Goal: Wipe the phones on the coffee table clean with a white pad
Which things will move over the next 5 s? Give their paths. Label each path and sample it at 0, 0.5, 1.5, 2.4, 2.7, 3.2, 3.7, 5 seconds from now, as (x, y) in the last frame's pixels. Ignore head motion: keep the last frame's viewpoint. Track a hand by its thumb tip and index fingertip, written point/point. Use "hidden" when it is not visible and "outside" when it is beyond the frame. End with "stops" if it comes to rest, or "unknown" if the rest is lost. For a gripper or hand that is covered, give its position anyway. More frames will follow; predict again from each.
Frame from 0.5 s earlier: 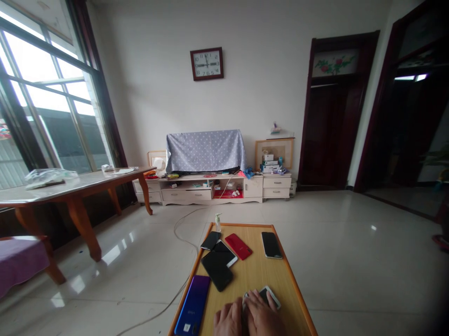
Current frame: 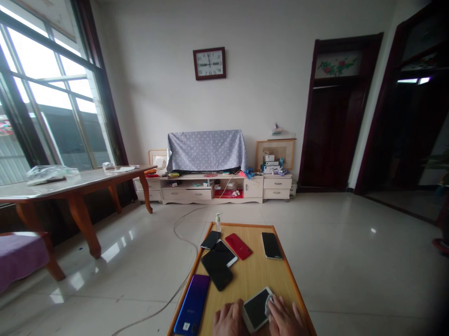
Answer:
white wiping pad: (269, 302) (267, 299) (262, 292) (276, 301) (281, 305) (239, 331) (238, 326) (275, 299)
left hand: outside/(243, 304) (245, 326)/(243, 302) outside/(243, 305) (244, 332)/(243, 316) (248, 335)/(251, 327) outside/(247, 334) outside/(245, 330) (249, 327)/(248, 332)

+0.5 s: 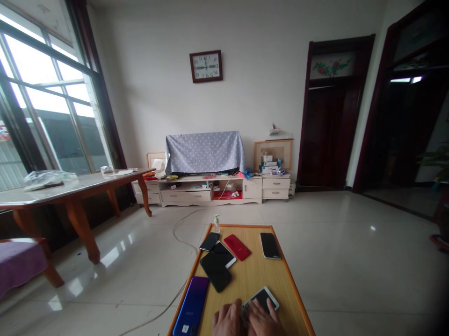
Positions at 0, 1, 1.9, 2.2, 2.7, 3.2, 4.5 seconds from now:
white smartphone: (260, 304) (252, 312) (256, 312) (259, 316) (255, 311) stops
white wiping pad: (265, 299) (260, 293) (273, 301) (278, 305) (236, 331) (235, 327) (271, 299)
left hand: (243, 326)/(241, 303) outside/(241, 306) (241, 333)/(241, 316) (245, 335)/(248, 328) outside/(244, 334) outside/(243, 331) (245, 327)/(245, 333)

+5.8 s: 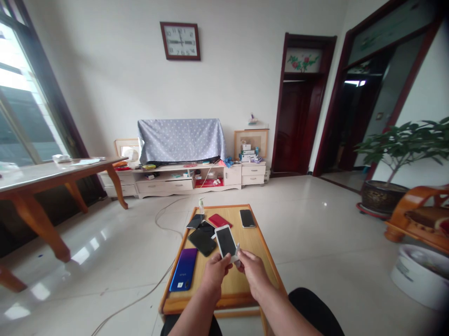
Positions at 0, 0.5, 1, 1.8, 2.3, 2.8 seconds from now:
white smartphone: (226, 243) (226, 246) (227, 247) (242, 260) (238, 248) (237, 246)
white wiping pad: (236, 255) (232, 258) (235, 255) (250, 262) (242, 250) (241, 251)
left hand: (233, 255)/(230, 259) (228, 252)/(229, 256) (230, 253)/(230, 256) (243, 260)/(237, 269) (239, 252)/(234, 254) (232, 251)/(232, 252)
right hand: (238, 250)/(235, 252) (234, 260)/(234, 260) (238, 254)/(239, 258) (251, 259)/(251, 264) (245, 253)/(242, 251) (246, 256)/(240, 254)

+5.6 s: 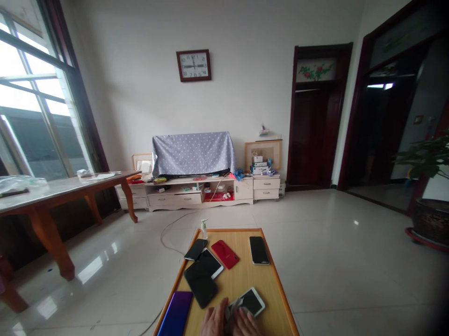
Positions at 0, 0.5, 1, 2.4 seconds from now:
left hand: (230, 324)/(228, 302) (229, 324)/(224, 299) (228, 322)/(222, 295) (227, 317)/(223, 294)

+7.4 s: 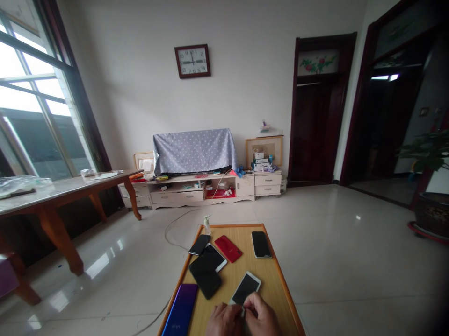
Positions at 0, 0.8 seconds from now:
white wiping pad: (243, 312) (259, 300)
left hand: (240, 319)/(240, 316) (246, 324)/(241, 299)
right hand: (244, 310)/(245, 312) (263, 299)/(259, 295)

